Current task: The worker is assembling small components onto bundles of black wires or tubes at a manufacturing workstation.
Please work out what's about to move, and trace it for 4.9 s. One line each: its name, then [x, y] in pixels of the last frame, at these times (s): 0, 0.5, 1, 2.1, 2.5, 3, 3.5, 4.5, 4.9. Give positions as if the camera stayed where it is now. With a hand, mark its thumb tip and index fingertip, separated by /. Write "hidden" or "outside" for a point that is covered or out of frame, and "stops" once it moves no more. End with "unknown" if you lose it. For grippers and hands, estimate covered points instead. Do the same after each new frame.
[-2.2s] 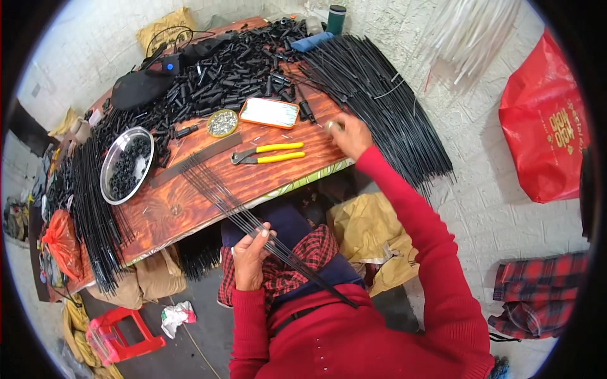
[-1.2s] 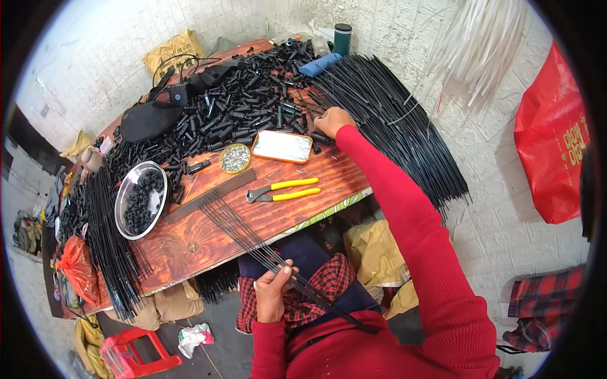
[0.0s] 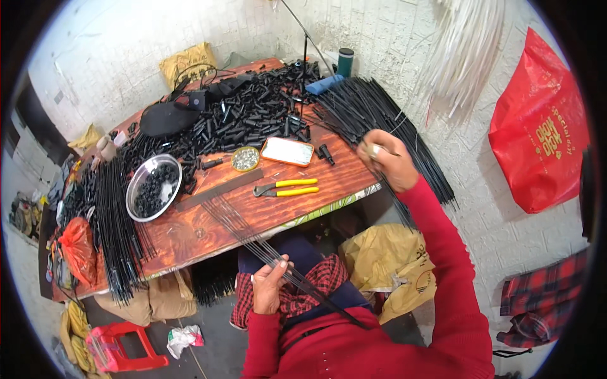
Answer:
bundle of black umbrella ribs: [280, 264] [275, 259] [276, 260] [280, 261] [280, 254] [268, 250] [275, 250] [286, 256] [288, 247]
left hand: [283, 263]/[285, 258] [278, 260]/[282, 254] [278, 256]/[280, 251] [282, 257]/[284, 253] [277, 247]/[282, 243] [258, 232]/[268, 230] [258, 249]/[246, 227] [287, 253]/[293, 240] [282, 266]/[286, 250]
right hand: [365, 144]/[364, 145] [402, 273]/[399, 267] [346, 304]/[345, 300] [307, 275]/[314, 278] [294, 260]/[288, 269] [270, 250]/[264, 258] [279, 254]/[275, 263] [289, 255]/[279, 268] [289, 251]/[284, 264]

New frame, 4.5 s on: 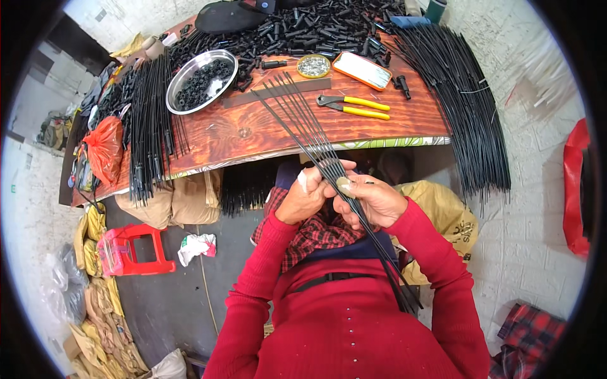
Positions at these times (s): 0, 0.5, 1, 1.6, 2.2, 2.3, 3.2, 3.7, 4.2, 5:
bundle of black umbrella ribs: [340, 180] [345, 171] [341, 174] [320, 151] [276, 121] [276, 127] [269, 158] [286, 154] [287, 159] [294, 150]
left hand: [341, 178]/[351, 166] [329, 191]/[338, 175] [326, 208]/[336, 193] [299, 163]/[310, 151] [274, 77]/[281, 69] [274, 85]/[284, 79] [279, 85]/[289, 77] [274, 113]/[297, 92] [296, 161]/[304, 120] [303, 155]/[307, 115]
right hand: [346, 180]/[328, 192] [352, 173]/[339, 187] [350, 181]/[340, 198] [343, 162]/[328, 187] [283, 129]/[277, 142] [288, 132]/[280, 142] [303, 176]/[300, 177] [300, 173]/[295, 177] [298, 173]/[294, 167] [319, 181]/[318, 172]

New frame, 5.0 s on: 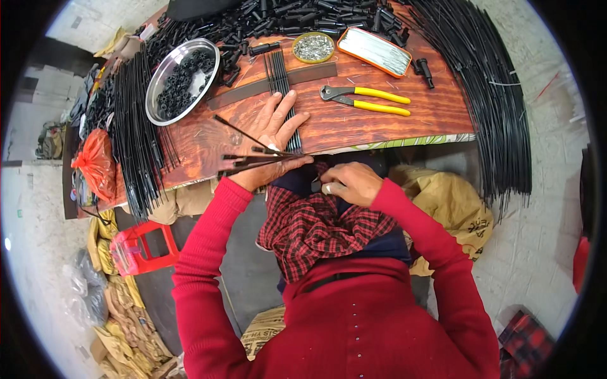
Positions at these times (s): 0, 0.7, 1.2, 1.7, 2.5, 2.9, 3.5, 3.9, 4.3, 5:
bundle of black umbrella ribs: [296, 154] [287, 141] [283, 148] [286, 150] [299, 159] [299, 159] [301, 163] [279, 174] stops
thin silver wire: hidden hidden hidden hidden hidden hidden hidden [301, 113] [292, 129] [293, 132]
left hand: [307, 159]/[308, 112] [306, 160]/[300, 108] [281, 154]/[292, 115] [280, 158]/[293, 136] [268, 151]/[278, 130] [269, 143]/[282, 124] [273, 143]/[281, 123] [282, 138]/[291, 116] [284, 143]/[290, 122] [288, 144]/[292, 121]
right hand: [328, 183]/[326, 171] [284, 162]/[279, 144] [291, 159]/[284, 142] [291, 165]/[292, 145] [367, 47]/[367, 46] [370, 44]/[373, 42] [375, 18]/[372, 16] [345, 100]/[334, 93] [335, 131]/[302, 119] [331, 131]/[304, 116]

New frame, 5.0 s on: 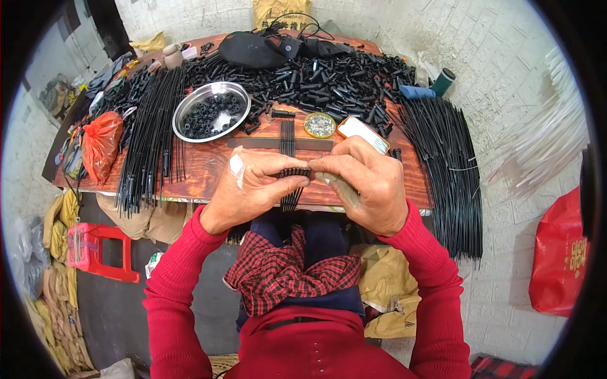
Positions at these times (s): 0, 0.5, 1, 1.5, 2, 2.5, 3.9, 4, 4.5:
bundle of black umbrella ribs: [289, 199] [289, 200] [291, 200] [292, 200] [292, 200] [293, 200] [287, 146] stops
thin silver wire: [310, 171] [305, 172] [301, 173] hidden hidden hidden [273, 200] [271, 199] [259, 194]
left hand: [302, 180]/[308, 167] [305, 186]/[312, 168] [304, 190]/[312, 170] [302, 183]/[308, 166] [302, 185]/[309, 170] [303, 186]/[310, 172] [299, 201]/[307, 174] [298, 200]/[305, 173] [294, 199]/[297, 169]
right hand: [331, 177]/[322, 162] [326, 178]/[317, 163] [319, 181]/[312, 165] [314, 177]/[308, 161] [309, 181]/[304, 160] [310, 181]/[306, 162] [285, 204]/[279, 186] [285, 204]/[279, 185] [279, 200]/[271, 182]

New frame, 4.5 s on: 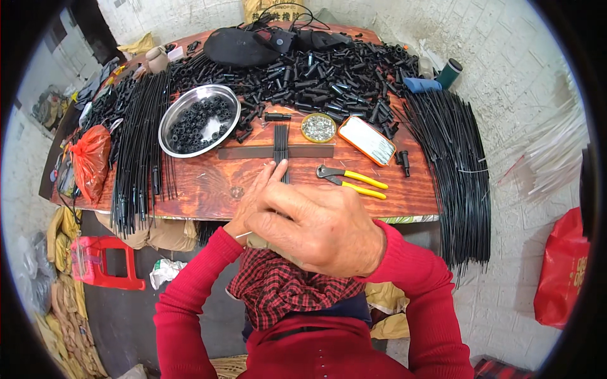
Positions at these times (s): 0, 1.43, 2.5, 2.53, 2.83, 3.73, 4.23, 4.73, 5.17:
bundle of black umbrella ribs: [282, 159] [267, 221] [269, 215] stops
thin silver wire: [250, 233] [265, 241] [227, 239] [228, 239] [224, 241] [238, 238] [241, 241] [251, 248] [260, 253]
left hand: [293, 213]/[295, 180] [280, 210]/[282, 185] [283, 225]/[280, 171] stops
right hand: [274, 237]/[263, 219] [270, 232]/[258, 219] [351, 153]/[350, 149] [357, 146]/[356, 144] [361, 144]/[362, 143] [363, 133]/[365, 132] [372, 128]/[371, 129] [376, 119]/[372, 120] [301, 128]/[301, 125]

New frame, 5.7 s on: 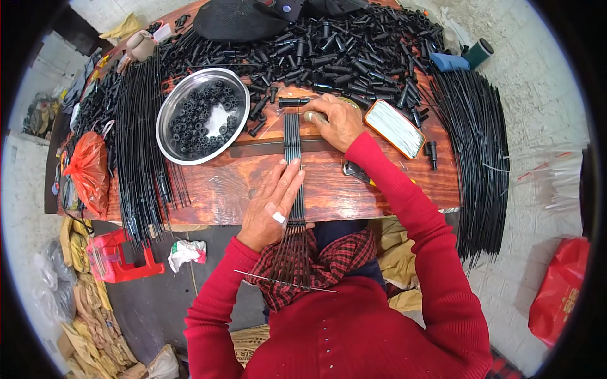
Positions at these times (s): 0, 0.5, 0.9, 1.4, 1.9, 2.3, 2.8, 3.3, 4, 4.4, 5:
thin silver wire: [285, 283] [282, 297] [283, 301] [288, 306] [288, 310] [288, 311] [286, 311] [273, 320] [272, 329] stops
thin silver wire: [300, 113] [297, 113] [297, 113] [294, 114] [292, 114] [291, 114] [290, 114] stops
left hand: [309, 218]/[302, 171] [308, 216]/[303, 171] [310, 217]/[304, 171] [308, 216]/[304, 171] [291, 206]/[304, 172] [286, 205]/[304, 172] [289, 204]/[302, 173] [280, 203]/[302, 175] stops
right hand: [311, 115]/[308, 110] [309, 116]/[307, 111] [307, 115]/[308, 110] [306, 116]/[305, 111] [307, 116]/[304, 110] [305, 116]/[303, 109] [305, 115]/[301, 110] [303, 121]/[300, 114] [304, 119]/[297, 112] [303, 120]/[295, 111] [290, 120]/[289, 108]

